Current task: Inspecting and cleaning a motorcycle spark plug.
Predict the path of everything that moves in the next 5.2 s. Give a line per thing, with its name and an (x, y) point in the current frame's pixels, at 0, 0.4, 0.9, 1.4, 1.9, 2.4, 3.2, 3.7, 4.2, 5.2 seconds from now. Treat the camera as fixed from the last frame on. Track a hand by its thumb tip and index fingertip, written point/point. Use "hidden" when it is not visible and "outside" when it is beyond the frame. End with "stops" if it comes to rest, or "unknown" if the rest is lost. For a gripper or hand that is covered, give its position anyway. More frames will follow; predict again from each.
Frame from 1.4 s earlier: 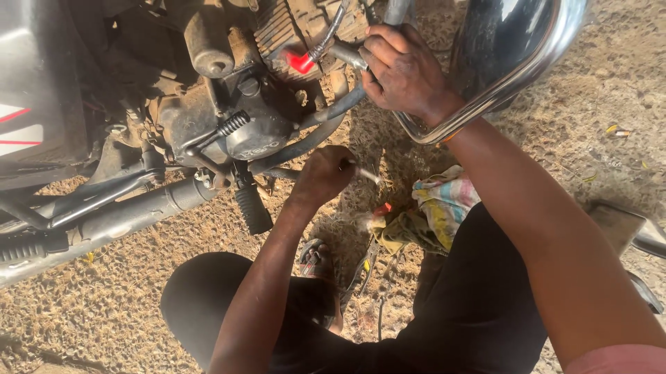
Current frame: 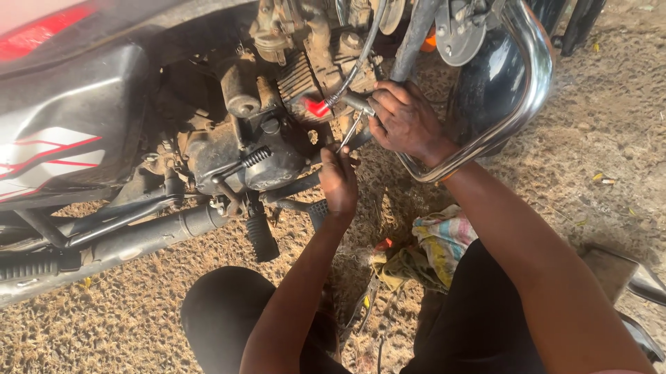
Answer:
tubular metal spark plug socket: (358, 102) (358, 104) (359, 103) (358, 104) (358, 105) (358, 105) (359, 107) (361, 112) stops
small silver wrench: (351, 132) (349, 132) (348, 136) (347, 140) (357, 132) (357, 126) (354, 118) (355, 123) (357, 122) (349, 121)
left hand: (342, 148)/(341, 149) (342, 142)/(335, 143) (342, 137)/(339, 136) (335, 157)/(335, 155) (350, 148)/(355, 149) (352, 135)/(350, 133) (330, 131)/(335, 124) (305, 135)/(325, 150) (312, 132)/(331, 154) (324, 130)/(337, 160)
right hand: (370, 118)/(372, 101) (369, 120)/(373, 102) (375, 121)/(379, 110) (369, 120)/(371, 103) (368, 123)/(369, 103) (369, 122)/(370, 101) (367, 126)/(370, 105) (369, 128)/(371, 108) (365, 130)/(368, 106) (365, 134)/(369, 110)

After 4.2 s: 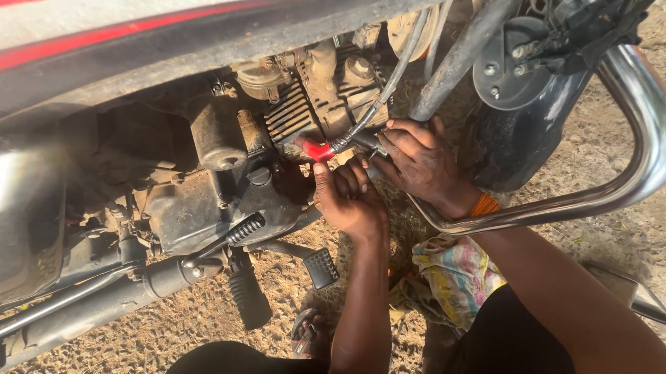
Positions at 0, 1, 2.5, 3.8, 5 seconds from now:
tubular metal spark plug socket: (368, 141) (369, 146) (418, 173) hidden hidden
multicolored striped rag: (457, 273) (457, 273) (457, 273) (461, 282) (295, 347)
left hand: (315, 172)/(338, 197) (337, 178)/(349, 207) (367, 234)/(370, 237) (372, 233)/(365, 229) (293, 267)/(286, 285)
right hand: (374, 163)/(379, 137) (372, 166)/(380, 141) (423, 184)/(430, 160) (436, 243)/(426, 234) (345, 203)/(358, 171)

